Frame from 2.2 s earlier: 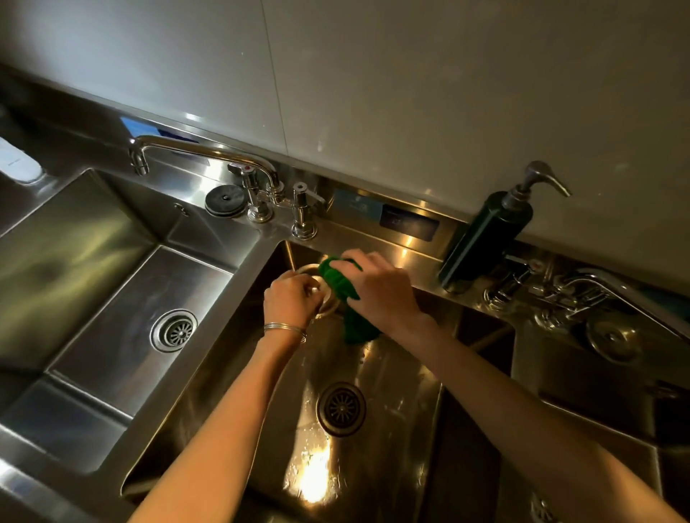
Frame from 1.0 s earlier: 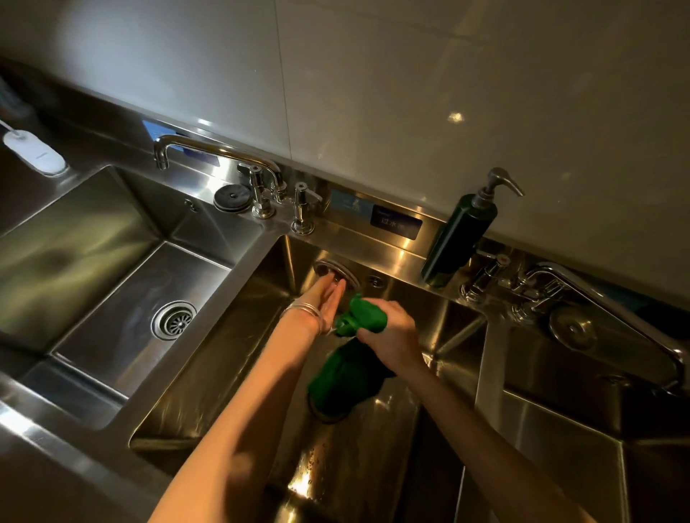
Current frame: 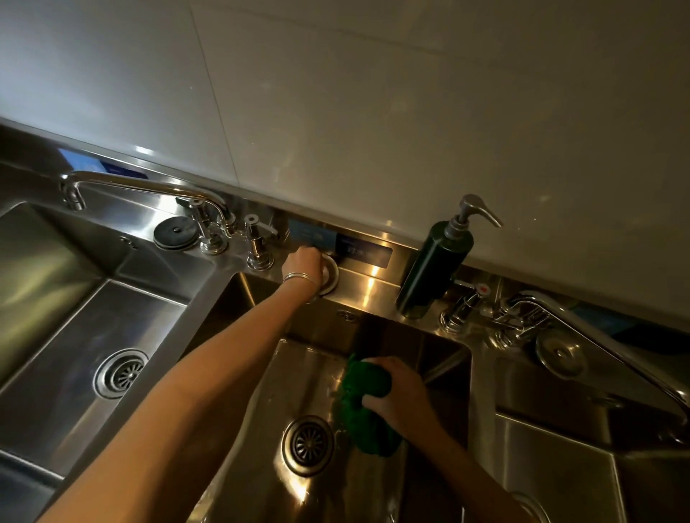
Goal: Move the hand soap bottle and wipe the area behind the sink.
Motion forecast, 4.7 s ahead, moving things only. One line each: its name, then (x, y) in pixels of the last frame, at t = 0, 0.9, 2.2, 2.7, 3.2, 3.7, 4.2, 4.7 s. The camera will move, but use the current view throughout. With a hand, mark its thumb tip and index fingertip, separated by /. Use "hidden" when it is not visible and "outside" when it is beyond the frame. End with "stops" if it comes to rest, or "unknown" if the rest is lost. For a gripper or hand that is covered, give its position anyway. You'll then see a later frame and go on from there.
green cleaning cloth: (363, 405) (276, 357) (319, 358) outside outside (35, 518) outside outside
left hand: (316, 267)/(314, 266) (189, 386)/(200, 345) (176, 377)/(191, 350) outside/(47, 512) outside outside outside outside
right hand: (358, 397)/(358, 359) (282, 332)/(303, 332) (324, 348)/(341, 343) outside/(78, 498) outside outside/(25, 498) outside outside

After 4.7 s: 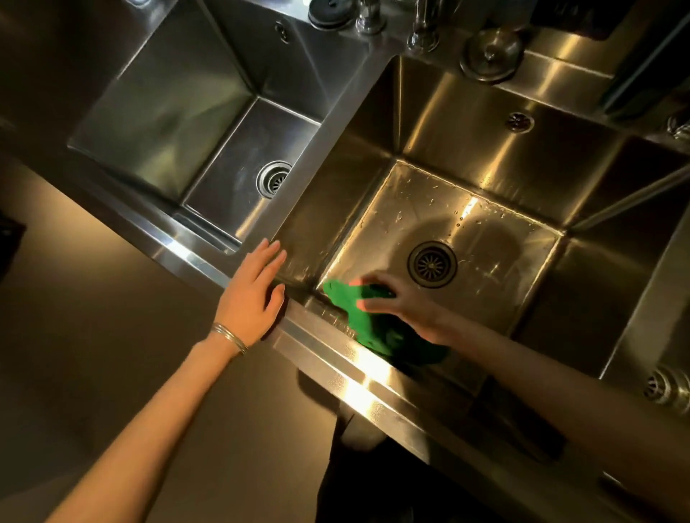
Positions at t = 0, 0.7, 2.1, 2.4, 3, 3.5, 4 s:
green cleaning cloth: (377, 320) (317, 293) (331, 285) (355, 309) (374, 323) (346, 319) (396, 360)
left hand: (283, 283)/(281, 254) (282, 274)/(273, 235) (311, 291)/(305, 307) (309, 289)/(306, 305) (308, 289)/(307, 304) (313, 290)/(329, 269) (315, 287)/(323, 290)
right hand: (360, 315)/(350, 297) (298, 290)/(290, 277) (323, 290)/(318, 284) (328, 297)/(340, 299) (368, 327)/(376, 313) (333, 315)/(334, 301) (381, 355)/(380, 342)

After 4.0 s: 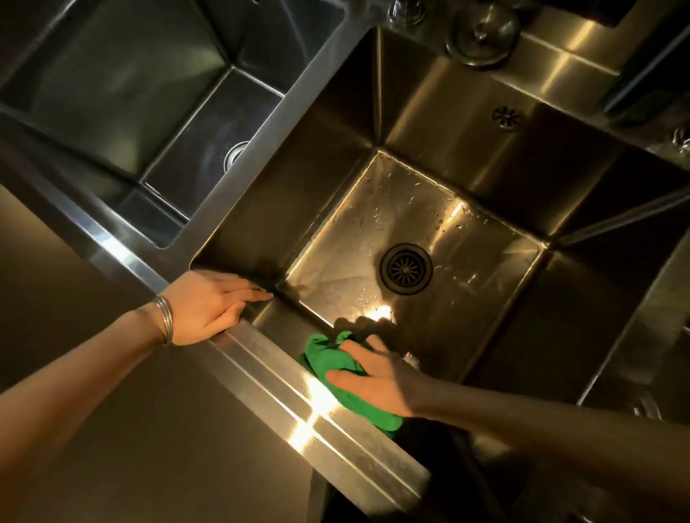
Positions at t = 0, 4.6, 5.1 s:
green cleaning cloth: (345, 380) hidden (276, 238)
left hand: (253, 293)/(270, 294) (316, 290)/(311, 265) (229, 180)/(242, 145)

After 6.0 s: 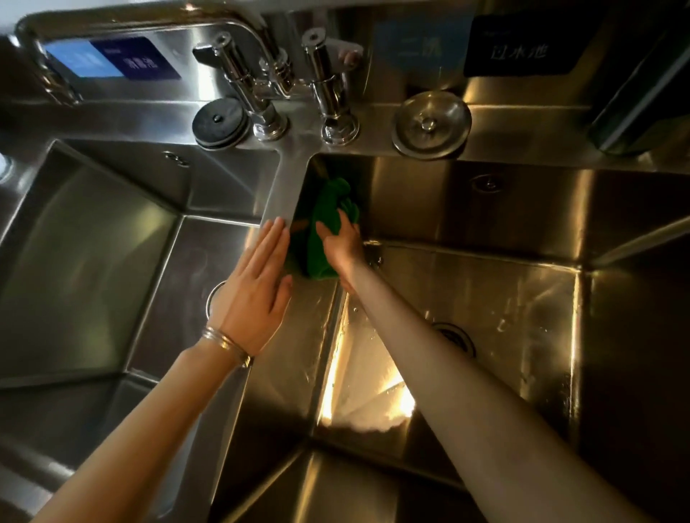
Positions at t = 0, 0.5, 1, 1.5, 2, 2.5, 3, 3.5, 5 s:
green cleaning cloth: (327, 224) (343, 228) (378, 242) (368, 293) (366, 283) (315, 391) (327, 365) (340, 291) (333, 285)
left hand: (294, 277)/(284, 229) (294, 275)/(285, 226) (296, 276)/(285, 223) (292, 276)/(283, 225) (295, 274)/(284, 223) (293, 275)/(281, 223) (297, 275)/(283, 224) (297, 275)/(283, 223) (303, 320)/(291, 327)
right hand: (318, 222)/(336, 206) (351, 260)/(341, 227) (385, 257)/(370, 240) (347, 331)/(344, 300) (361, 313)/(352, 285) (302, 385)/(301, 359) (314, 376)/(324, 350) (333, 292)/(340, 277) (328, 278)/(340, 266)

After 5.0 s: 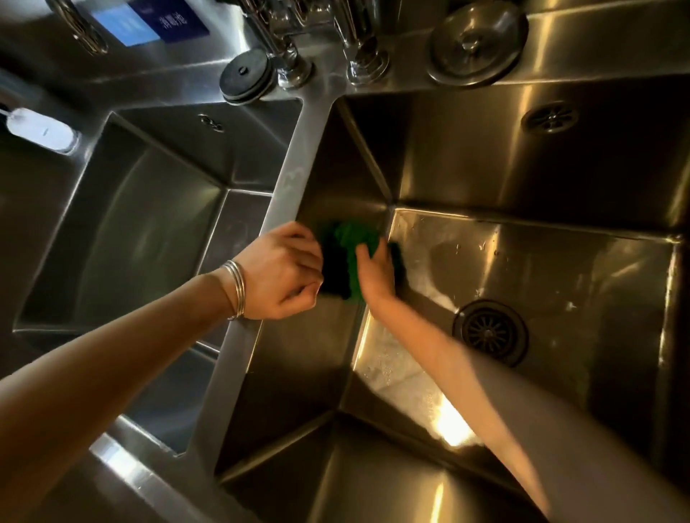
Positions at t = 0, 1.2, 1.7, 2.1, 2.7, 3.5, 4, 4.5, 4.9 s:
green cleaning cloth: (363, 254) (333, 328) (325, 346) (387, 242) (399, 259) (398, 357) (418, 398) (378, 365) (494, 419)
left hand: (319, 279)/(308, 288) (322, 275)/(301, 284) (323, 272)/(301, 281) (319, 276)/(302, 285) (319, 282)/(298, 292) (346, 510)/(349, 505) (342, 517)/(342, 508) (337, 512)/(338, 504) outside/(356, 474)
right hand: (358, 246)/(372, 235) (326, 373)/(323, 330) (325, 407)/(311, 400) (388, 274)/(375, 252) (395, 304)/(390, 280) (395, 410)/(380, 403) (435, 455)/(421, 430) (382, 425)/(376, 418) (507, 461)/(481, 445)

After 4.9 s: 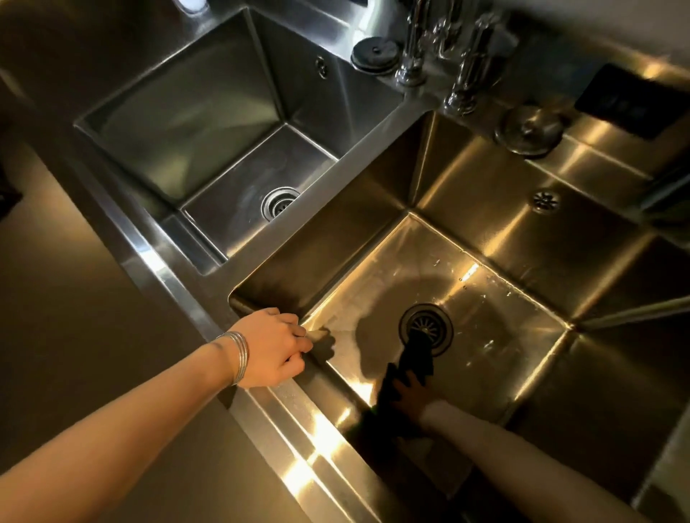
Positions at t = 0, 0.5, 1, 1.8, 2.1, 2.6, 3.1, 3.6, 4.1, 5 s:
green cleaning cloth: (404, 380) (417, 348) (426, 276) (470, 256) (501, 252) (551, 245) (565, 267) (606, 295) (608, 301) (555, 300)
left hand: (307, 353)/(315, 348) (313, 358)/(314, 362) (395, 256)/(417, 241) (436, 206)/(455, 209) unknown
right hand: (400, 406)/(386, 394) (417, 373)/(410, 338) (410, 291)/(430, 268) (474, 239)/(475, 259) unknown

